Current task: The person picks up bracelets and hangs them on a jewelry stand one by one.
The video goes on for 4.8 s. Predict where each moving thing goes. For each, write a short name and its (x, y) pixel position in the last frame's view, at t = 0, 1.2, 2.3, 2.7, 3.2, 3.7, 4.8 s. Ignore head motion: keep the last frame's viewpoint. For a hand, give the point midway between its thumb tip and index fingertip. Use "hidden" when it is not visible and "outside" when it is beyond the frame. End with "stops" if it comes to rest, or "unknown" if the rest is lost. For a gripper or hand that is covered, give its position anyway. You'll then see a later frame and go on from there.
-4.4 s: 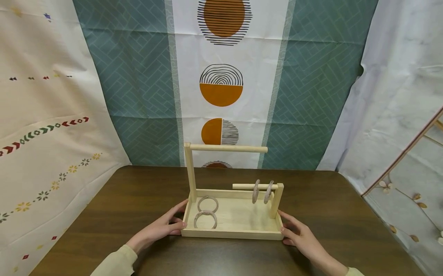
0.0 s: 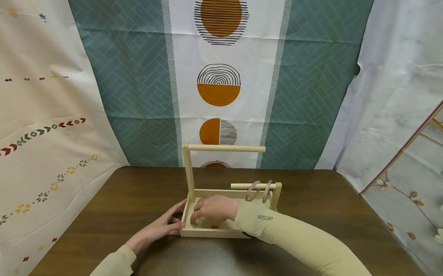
pale pink bangle bracelet: (203, 221) (200, 220) (200, 208) (207, 198) (221, 181) (236, 169) (266, 148)
right hand: (200, 225) (198, 219) (196, 210) (201, 200) (217, 184) (232, 171) (263, 149)

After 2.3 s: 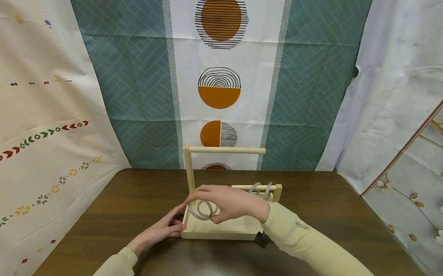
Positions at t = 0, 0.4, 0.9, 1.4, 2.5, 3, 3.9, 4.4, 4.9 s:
pale pink bangle bracelet: (201, 209) (208, 199) (222, 182) (236, 170) (266, 149) (263, 151) (248, 154) (237, 154) (226, 154)
right hand: (196, 211) (202, 201) (218, 185) (233, 172) (263, 150) (261, 152) (245, 156) (234, 154) (223, 155)

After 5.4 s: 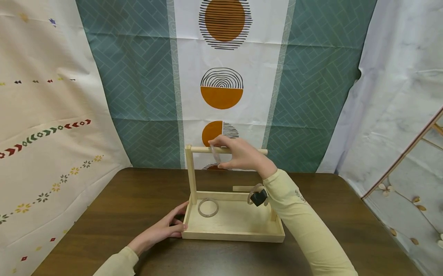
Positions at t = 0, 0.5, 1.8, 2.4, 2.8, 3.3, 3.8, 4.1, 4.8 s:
right hand: (212, 156) (205, 156) (203, 157) stops

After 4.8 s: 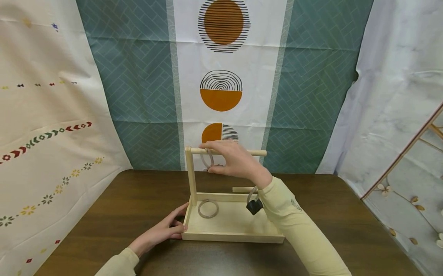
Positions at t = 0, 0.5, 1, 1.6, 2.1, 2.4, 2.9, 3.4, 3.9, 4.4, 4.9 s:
right hand: (202, 160) (195, 175) (189, 189) (188, 204) (194, 208) (194, 210) (197, 212) (202, 213) (205, 214) stops

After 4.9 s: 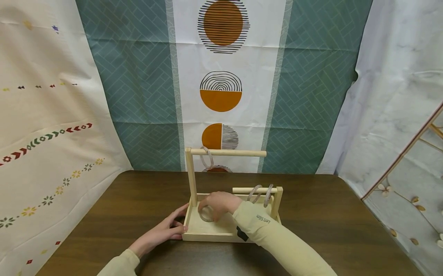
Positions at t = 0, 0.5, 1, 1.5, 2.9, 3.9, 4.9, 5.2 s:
pale pink bangle bracelet: (208, 213) (208, 213) (207, 213) (203, 211) (207, 194) (220, 178) (241, 165) (246, 163)
right hand: (206, 217) (206, 218) (205, 218) (200, 218) (202, 196) (217, 180) (237, 165) (242, 162)

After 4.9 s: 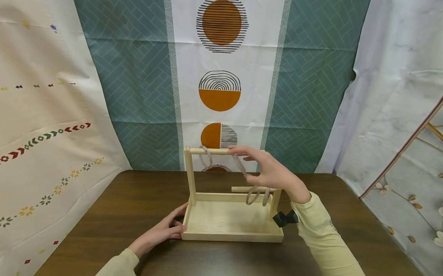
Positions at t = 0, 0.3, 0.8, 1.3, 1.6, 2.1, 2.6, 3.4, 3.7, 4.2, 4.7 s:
pale pink bangle bracelet: (239, 164) (245, 162) (257, 154) (268, 149) (269, 150) (263, 153) (255, 156) (242, 155) (238, 156) (230, 157) (228, 158)
right hand: (236, 164) (241, 161) (255, 152) (266, 148) (267, 149) (261, 153) (252, 156) (240, 156) (235, 155) (228, 157) (225, 158)

